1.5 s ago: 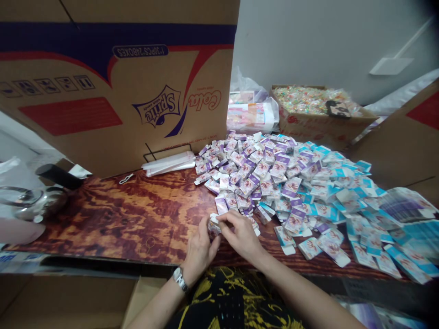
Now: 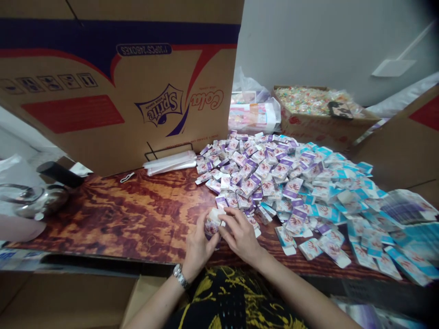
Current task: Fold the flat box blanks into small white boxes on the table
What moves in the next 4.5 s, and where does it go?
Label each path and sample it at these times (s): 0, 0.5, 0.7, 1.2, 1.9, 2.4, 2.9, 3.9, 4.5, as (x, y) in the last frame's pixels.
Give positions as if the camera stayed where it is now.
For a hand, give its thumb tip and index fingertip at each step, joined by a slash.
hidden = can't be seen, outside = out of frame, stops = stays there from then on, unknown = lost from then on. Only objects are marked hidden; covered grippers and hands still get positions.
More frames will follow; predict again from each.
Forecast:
small white and purple box: hidden hidden hidden (215, 230) (214, 222) (216, 225) (224, 205) hidden hidden
left hand: (214, 231)/(210, 213) (215, 234)/(211, 214) (214, 233)/(211, 211) (218, 239)/(209, 218) (214, 231)/(210, 215) stops
right hand: (222, 227)/(217, 218) (222, 220)/(217, 219) (220, 228)/(211, 224) (229, 217)/(227, 208) (222, 227)/(217, 221) (221, 222)/(217, 221) (237, 204)/(232, 196) (223, 228)/(217, 224) (221, 228)/(213, 225)

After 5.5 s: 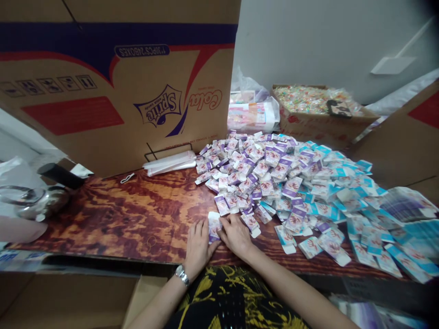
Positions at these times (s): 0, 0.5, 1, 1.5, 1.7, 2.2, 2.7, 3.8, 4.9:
small white and purple box: (214, 227) (215, 222) (216, 223) (217, 221) (218, 222) (218, 222) (243, 187) hidden hidden
left hand: (215, 237)/(211, 219) (215, 231)/(210, 215) (216, 232)/(214, 217) (215, 231)/(213, 210) (215, 231)/(213, 211) (215, 231)/(212, 209) (222, 231)/(207, 204) (216, 229)/(213, 214) (215, 234)/(207, 211)
right hand: (221, 229)/(220, 222) (219, 225)/(216, 218) (221, 217)/(218, 217) (222, 224)/(215, 220) (223, 221)/(216, 219) (224, 225)/(214, 215) (251, 195)/(249, 184) (223, 227)/(218, 224) (246, 195)/(244, 185)

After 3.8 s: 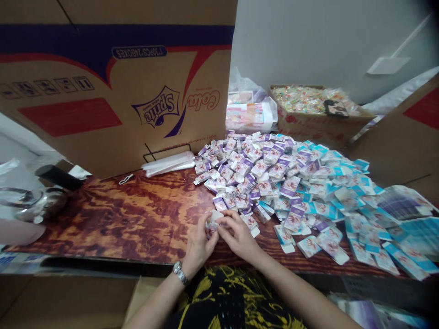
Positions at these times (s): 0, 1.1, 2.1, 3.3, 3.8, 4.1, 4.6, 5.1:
small white and purple box: hidden hidden hidden (212, 225) (211, 222) (212, 221) (213, 223) (232, 192)
left hand: (215, 229)/(211, 214) (214, 234)/(205, 212) (212, 230)/(208, 215) (213, 237)/(205, 220) (212, 232)/(208, 217) (212, 231)/(207, 212) (214, 233)/(209, 215) (215, 231)/(203, 209)
right hand: (221, 228)/(216, 224) (243, 195)/(241, 185) (218, 227)/(213, 223) (219, 223)/(218, 216) (214, 224)/(213, 223) (219, 226)/(214, 222) (219, 218)/(214, 217) (241, 195)/(236, 187)

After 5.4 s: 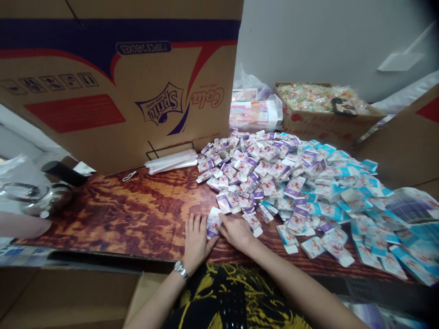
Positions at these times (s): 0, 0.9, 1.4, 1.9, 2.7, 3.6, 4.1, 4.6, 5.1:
small white and purple box: (213, 222) (213, 222) (215, 224) (215, 222) (218, 213) (226, 200) hidden hidden hidden
small white and purple box: hidden hidden hidden hidden hidden (213, 226) (213, 226) (215, 225) (217, 216)
left hand: (214, 235)/(206, 217) (215, 229)/(210, 213) (217, 232)/(215, 220) (217, 231)/(213, 211) (221, 230)/(208, 204) (217, 230)/(206, 205) (215, 236)/(205, 217) (214, 235)/(210, 219) (215, 227)/(214, 208)
right hand: (221, 225)/(219, 218) (221, 227)/(215, 221) (222, 221)/(216, 218) (221, 221)/(215, 220) (228, 206)/(226, 198) (244, 198)/(241, 194) (218, 229)/(219, 222) (220, 228)/(218, 224) (224, 220)/(222, 221)

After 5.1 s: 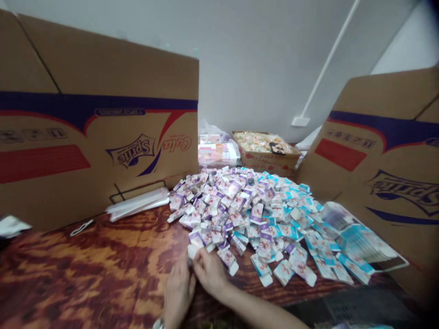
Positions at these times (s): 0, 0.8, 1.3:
right hand: (199, 259)/(197, 261) (201, 259)/(195, 251) (200, 251)/(195, 250)

